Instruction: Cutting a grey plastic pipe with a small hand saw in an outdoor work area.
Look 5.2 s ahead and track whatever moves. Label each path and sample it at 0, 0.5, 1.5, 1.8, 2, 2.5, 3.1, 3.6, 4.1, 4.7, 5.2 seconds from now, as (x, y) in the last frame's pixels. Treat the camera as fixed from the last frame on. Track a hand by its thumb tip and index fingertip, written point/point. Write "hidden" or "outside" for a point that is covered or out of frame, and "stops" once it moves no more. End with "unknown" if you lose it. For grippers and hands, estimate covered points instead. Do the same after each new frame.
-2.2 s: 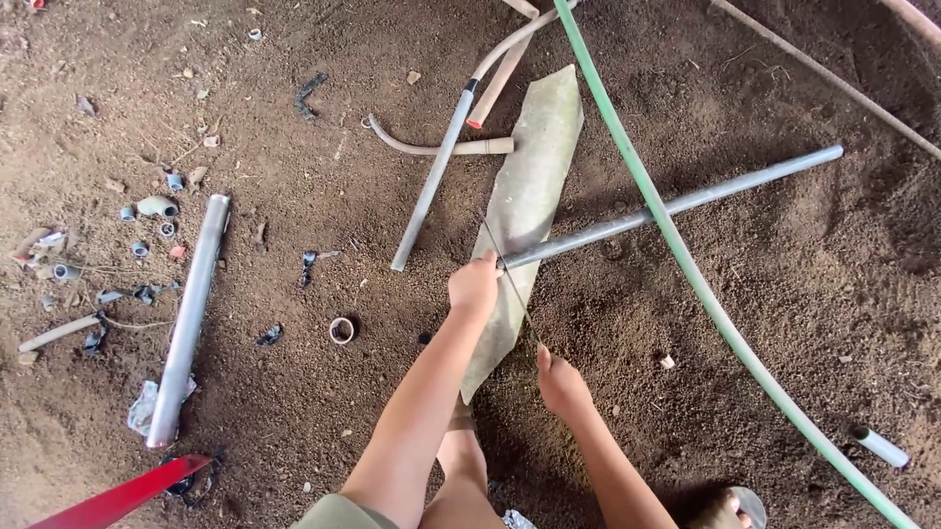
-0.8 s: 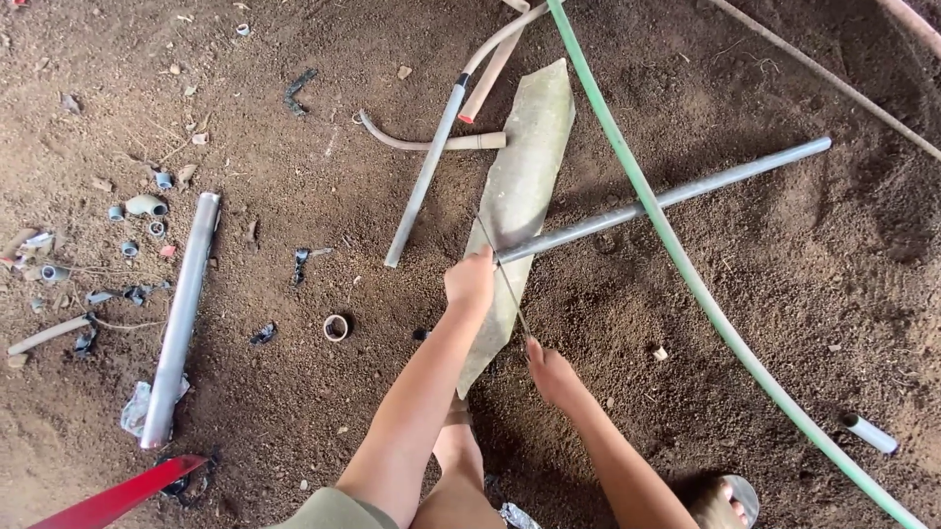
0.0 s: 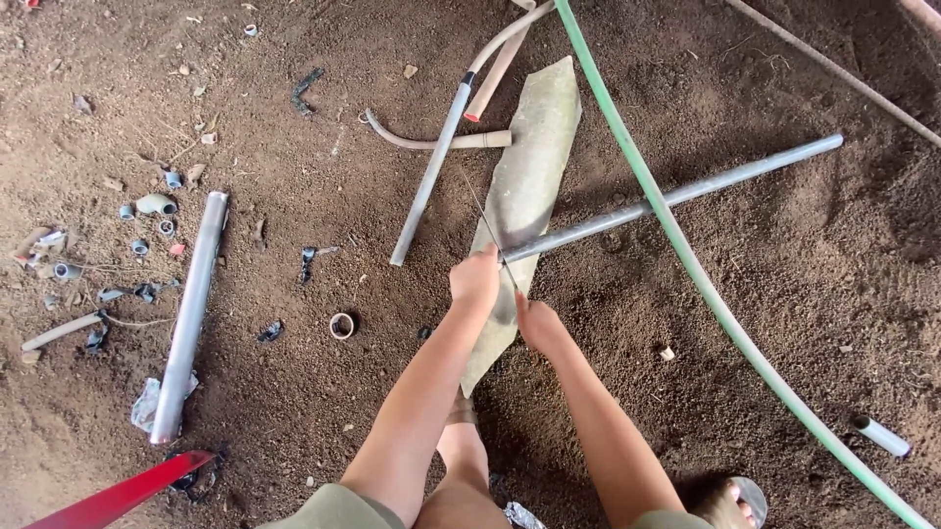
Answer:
small thin hand saw: (494, 240) (511, 273) (510, 278) (500, 247) (499, 253) (495, 243) (499, 246) (509, 272) (521, 299) (519, 292) (506, 269)
right hand: (524, 330)/(523, 313) (531, 338)/(536, 362) (532, 341)/(534, 363) (529, 335)/(529, 317) (532, 337)/(524, 313) (523, 334)/(518, 308) (520, 304)/(517, 337) (537, 356)/(536, 345) (546, 368)/(544, 402) (547, 358)/(548, 400) (537, 361)/(532, 337)

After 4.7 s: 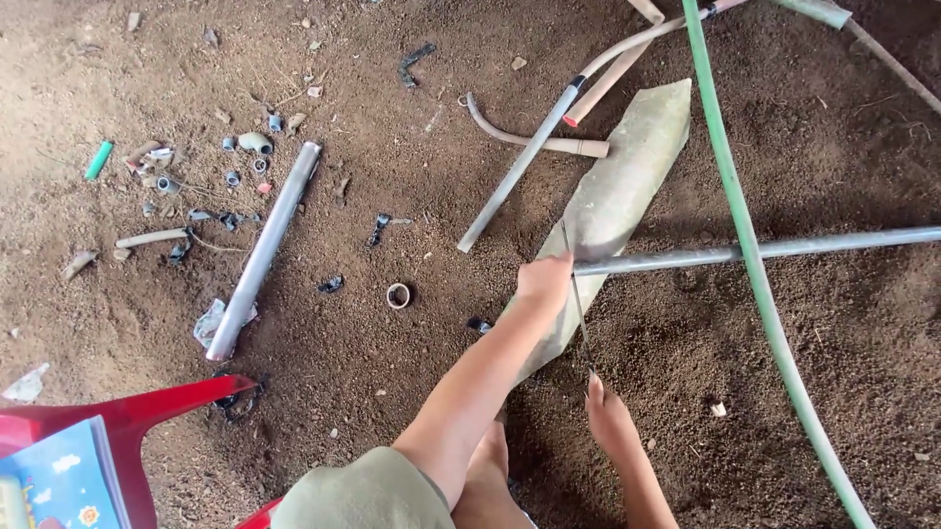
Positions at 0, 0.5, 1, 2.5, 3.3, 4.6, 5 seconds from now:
small thin hand saw: (579, 306) (568, 279) (564, 262) (562, 249) (565, 275) (561, 282) (556, 266)
right hand: (592, 379)/(583, 421) (578, 379)/(578, 354) (576, 361)/(574, 335) (576, 352)/(573, 320) (565, 356)/(571, 350) (569, 348)/(557, 370) (569, 334)/(560, 354)

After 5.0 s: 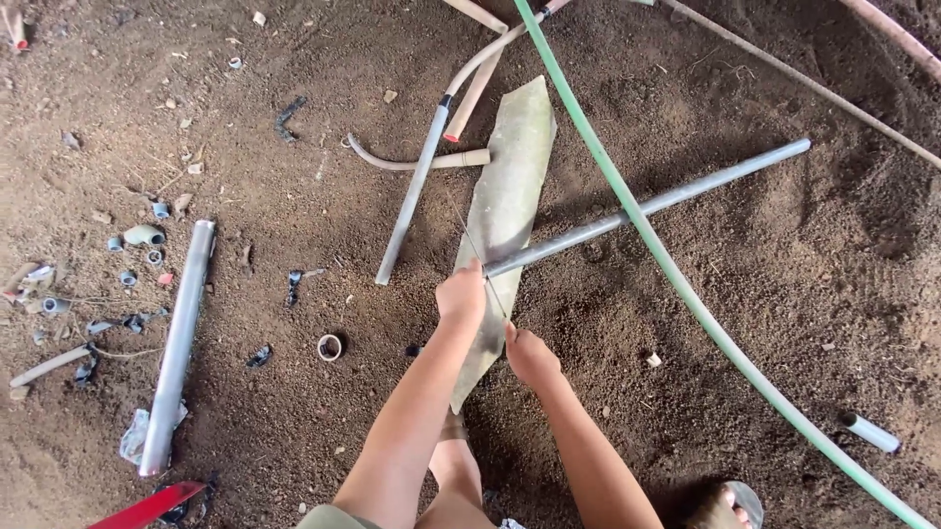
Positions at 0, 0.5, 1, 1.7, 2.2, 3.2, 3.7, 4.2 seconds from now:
small thin hand saw: (481, 269) (494, 292) (494, 295) (498, 308) (486, 281) (499, 307) (498, 313) (483, 282)
right hand: (510, 329)/(509, 351) (521, 358)/(521, 383) (515, 352)/(517, 381) (520, 361)/(521, 402) (505, 331)/(510, 358) (514, 357)/(517, 390) (512, 358)/(513, 394) (502, 329)/(503, 359)

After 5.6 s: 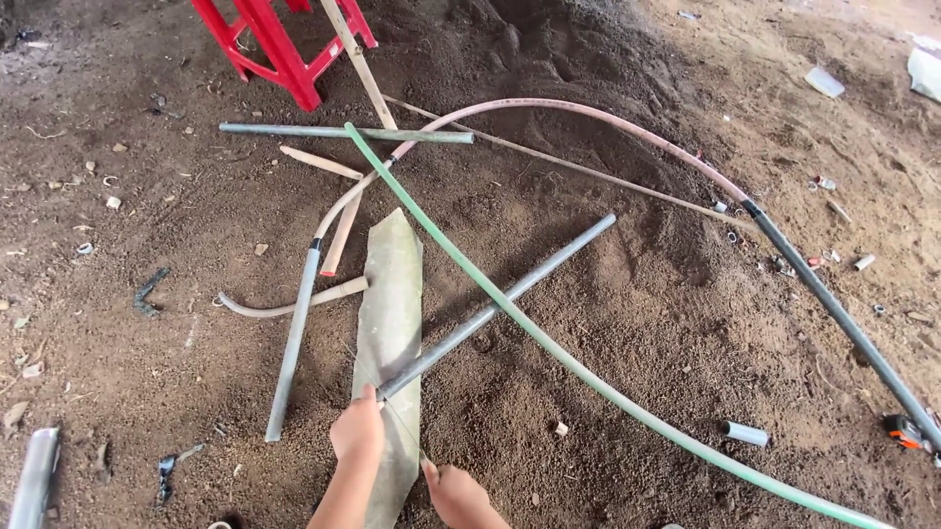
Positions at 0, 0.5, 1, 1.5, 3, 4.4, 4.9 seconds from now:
small thin hand saw: (397, 419) (398, 415) (413, 432) (404, 420) (405, 421) (384, 394) (390, 401)
right hand: (421, 459)/(434, 492) (431, 457)/(448, 485) (442, 476)/(454, 512) (429, 461)/(441, 498) (433, 469)/(440, 505) (410, 436)/(420, 465) (419, 450)/(432, 495)

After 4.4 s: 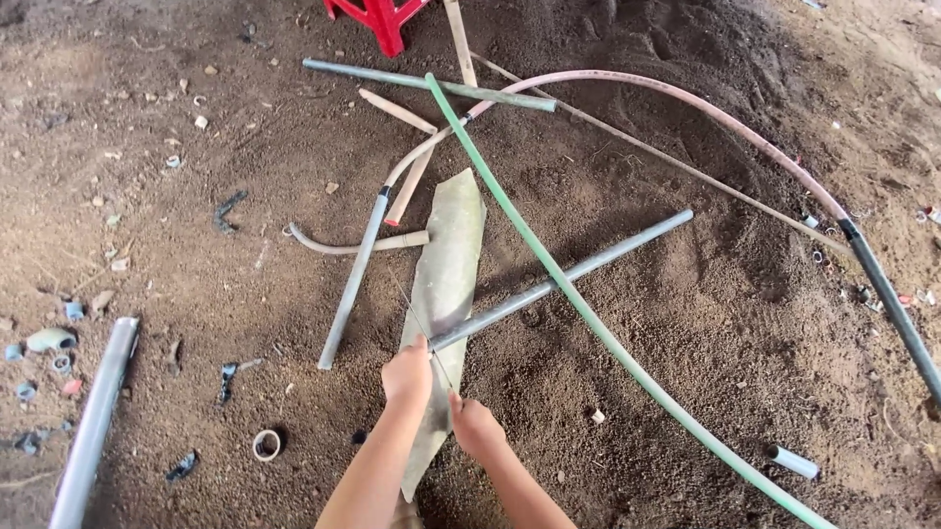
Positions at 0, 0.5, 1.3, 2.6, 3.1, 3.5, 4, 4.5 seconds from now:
small thin hand saw: (429, 347) (435, 354) (438, 358) (425, 335) (435, 346) (446, 366) stops
right hand: (450, 391)/(454, 420) (457, 406)/(463, 450) (462, 414)/(464, 459) (462, 424)/(455, 394) (469, 432)/(466, 415) (473, 435)/(479, 464) (481, 425)/(493, 458) (472, 430)/(463, 474)

